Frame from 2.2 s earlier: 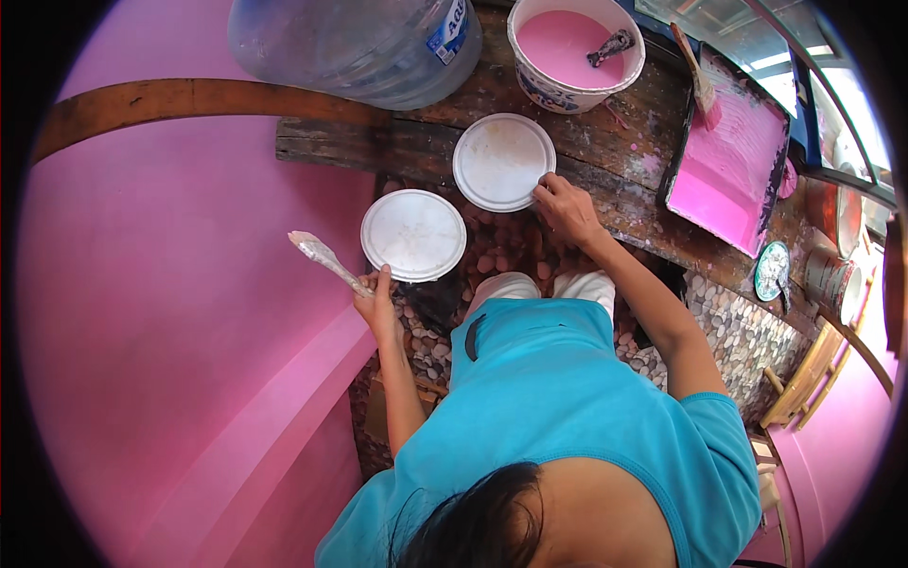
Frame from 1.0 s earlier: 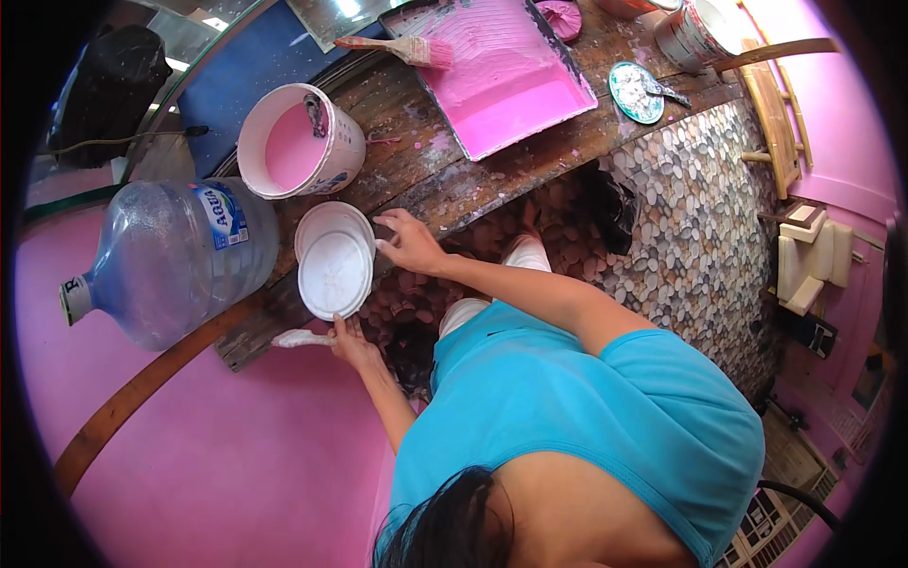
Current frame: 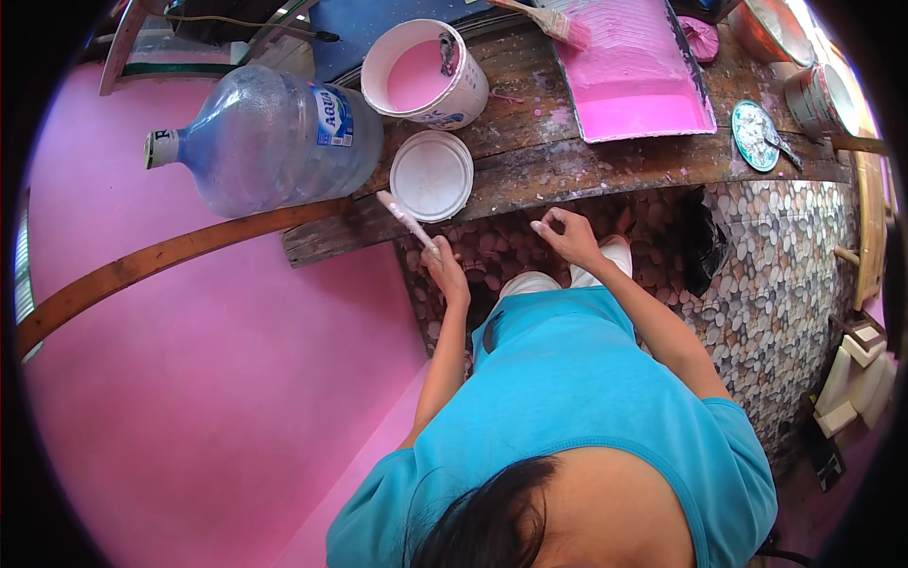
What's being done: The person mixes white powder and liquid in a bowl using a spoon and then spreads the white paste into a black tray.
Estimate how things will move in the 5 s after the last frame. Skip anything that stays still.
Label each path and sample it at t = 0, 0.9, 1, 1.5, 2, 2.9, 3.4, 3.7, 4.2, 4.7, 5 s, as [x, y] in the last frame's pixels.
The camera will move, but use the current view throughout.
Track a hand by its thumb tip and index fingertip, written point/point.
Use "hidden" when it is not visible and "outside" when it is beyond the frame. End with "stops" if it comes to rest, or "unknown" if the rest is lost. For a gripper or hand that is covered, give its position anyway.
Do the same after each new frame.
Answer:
white paintbrush: [407, 222] [447, 178] [438, 178] [448, 206] stops
left hand: [440, 238]/[440, 242] [460, 240]/[472, 255] [450, 234]/[466, 252] [561, 238]/[563, 209] [723, 311]/[710, 309] [755, 452]/[755, 450] [765, 382]/[765, 375] [758, 418]/[757, 413] [693, 536]/[692, 534] [708, 504]/[710, 502] [686, 535]/[687, 533]
right hand: [539, 226]/[549, 225] [467, 195]/[472, 186] [454, 190]/[454, 174] [592, 217]/[551, 225] [744, 355]/[739, 336] [661, 471]/[658, 468] [631, 462]/[624, 457] [641, 493]/[636, 487] [626, 500]/[623, 493] outside/[609, 564] outside

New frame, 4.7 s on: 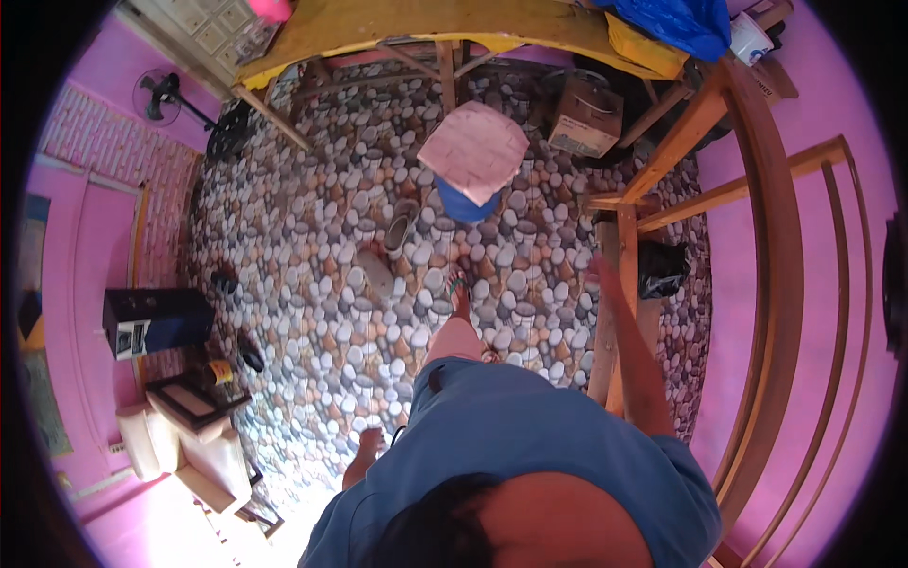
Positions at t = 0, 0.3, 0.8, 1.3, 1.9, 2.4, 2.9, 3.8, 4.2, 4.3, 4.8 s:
black paint tray with white residue: hidden outside outside outside outside [209, 388] outside outside outside outside outside
left hand: [384, 421]/[382, 425] [386, 309]/[385, 308] [445, 270]/[438, 279] [456, 259]/[454, 268] [458, 389]/[460, 389] [426, 494]/[420, 477] outside outside outside outside outside
right hand: [596, 265]/[586, 268] [594, 111]/[570, 127] outside outside outside [224, 312]/[226, 316] [310, 547]/[313, 549] outside outside outside outside

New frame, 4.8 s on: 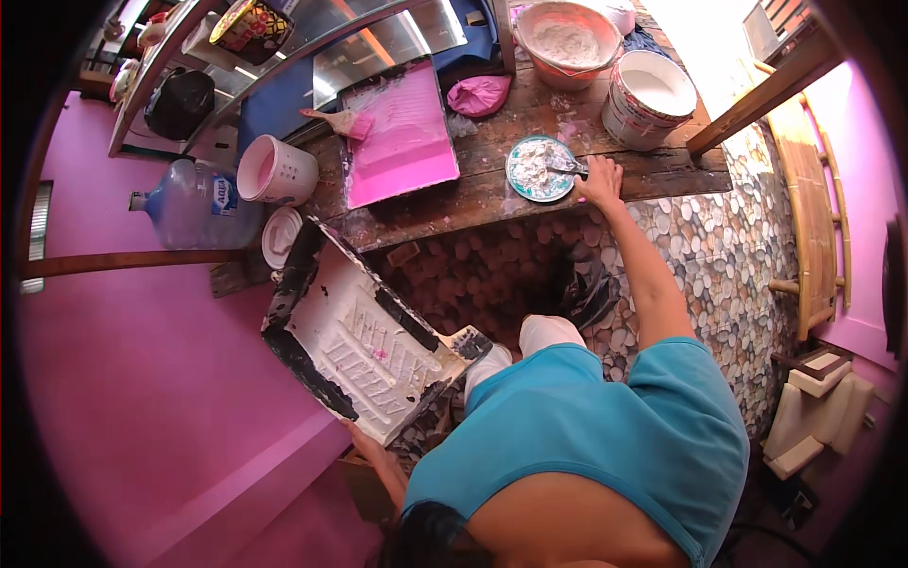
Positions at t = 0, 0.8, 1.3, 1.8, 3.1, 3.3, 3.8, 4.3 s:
black paint tray with white residue: [369, 334] [378, 204] [406, 193] [513, 182] [543, 176] stops
teal round lid with white paste: [541, 169] [538, 171] [538, 192] [665, 240] [538, 165] [544, 167] [549, 154] [543, 147]
metal putty knife with dark handle: [572, 168] [569, 165] [571, 167] [706, 238] [578, 151] [584, 154] [578, 170] [560, 165]
left hand: [340, 421]/[341, 420] [307, 276]/[330, 284] [330, 262]/[352, 271] [432, 219]/[447, 240] [505, 188]/[507, 186] [514, 186]/[513, 185] [531, 179]/[526, 178] [530, 172]/[525, 170]
right hand: [578, 180]/[589, 165] [575, 182]/[582, 178] [576, 195]/[581, 193] [698, 256]/[702, 253] [576, 179]/[582, 178] [588, 182]/[595, 178] [599, 187]/[587, 182] [582, 178]/[573, 176]

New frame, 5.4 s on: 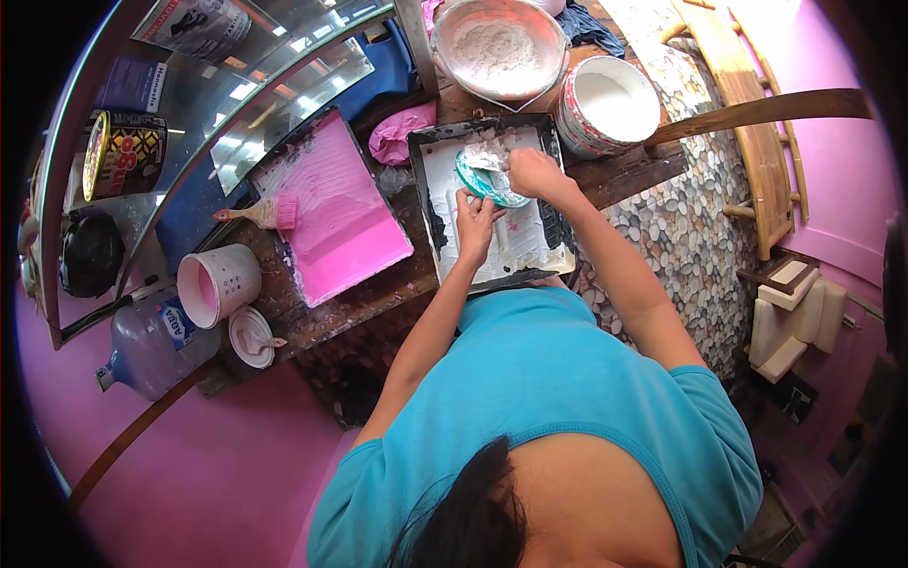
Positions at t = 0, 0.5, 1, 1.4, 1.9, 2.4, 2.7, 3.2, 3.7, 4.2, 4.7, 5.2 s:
teal round lid with white paste: [491, 176] [497, 172] [481, 168] [483, 168] [482, 167] [483, 168] [479, 170] [476, 169] [471, 174] [470, 178] stops
left hand: [489, 195]/[480, 191] [499, 189]/[490, 184] [479, 185]/[469, 181] [480, 185]/[470, 181] [477, 181]/[466, 178] [477, 182]/[467, 179] [469, 181]/[460, 179] [459, 180]/[452, 179] [446, 179]/[441, 177] stops
right hand: [517, 174]/[516, 170] [527, 162]/[526, 159] [528, 160]/[526, 161] [519, 154]/[521, 154] [536, 164]/[529, 166] [538, 171]/[529, 169] [534, 171]/[525, 166] [531, 166]/[522, 160] [523, 164]/[510, 158] [523, 168]/[508, 161] [510, 171]/[497, 165] [514, 177]/[502, 171]

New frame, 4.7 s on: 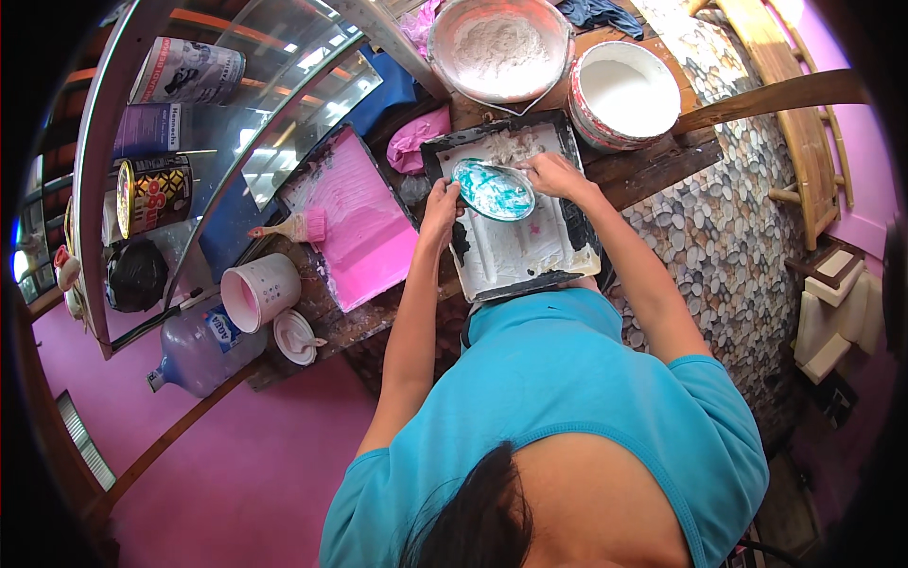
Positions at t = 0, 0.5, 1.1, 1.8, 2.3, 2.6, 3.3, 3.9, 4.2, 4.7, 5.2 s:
teal round lid with white paste: [494, 189] [493, 192] [494, 195] [483, 192] [481, 194] [483, 195] [483, 195] [485, 192] [494, 202] [483, 228] [395, 305]
metal putty knife with dark handle: [512, 170] [512, 176] [509, 174] [540, 205] [529, 191] [509, 169] [522, 167] [518, 175] [517, 175] [532, 164] [525, 169]
left hand: [457, 181]/[461, 181] [459, 184]/[461, 185] [460, 185]/[462, 186] [453, 188]/[455, 186] [451, 194]/[453, 192] [452, 197]/[453, 196] [465, 204]/[461, 198] [458, 204]/[456, 194] [462, 213]/[459, 202] [447, 241]/[448, 232] [401, 317]/[399, 304]
right hand: [532, 173]/[519, 168] [536, 180]/[524, 173] [530, 182]/[519, 173] [565, 209]/[551, 204] [556, 195]/[539, 192] [535, 177]/[521, 171] [541, 177]/[528, 169] [540, 187]/[528, 176] [538, 187]/[526, 176] [544, 175]/[539, 167] [534, 171]/[537, 163]

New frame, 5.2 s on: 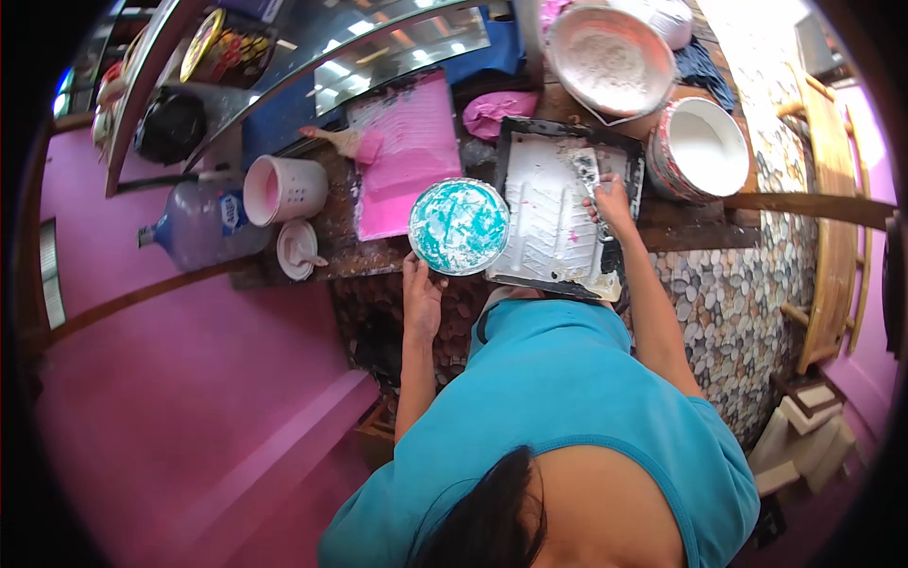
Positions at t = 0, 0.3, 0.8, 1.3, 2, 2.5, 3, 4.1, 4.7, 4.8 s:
teal round lid with white paste: [460, 226] [327, 263] [298, 255] [322, 237] [330, 234] stops
metal putty knife with dark handle: [590, 180] [603, 180] [601, 197] [600, 210] [600, 210] [600, 210] [600, 210] [600, 210] [601, 197] [602, 195]
left hand: [423, 257]/[425, 245] [358, 287]/[357, 279] [328, 286]/[328, 281] [328, 269]/[333, 263] [345, 263]/[350, 262] [473, 253]/[477, 252] [503, 224]/[500, 231] stops
right hand: [597, 185]/[602, 180] [604, 181]/[608, 179] [613, 224]/[621, 210] [729, 162]/[720, 164] [685, 136]/[663, 141] [698, 129]/[683, 137] [697, 132]/[685, 138] [709, 166]/[714, 154] [601, 223]/[604, 199] [609, 224]/[607, 200]

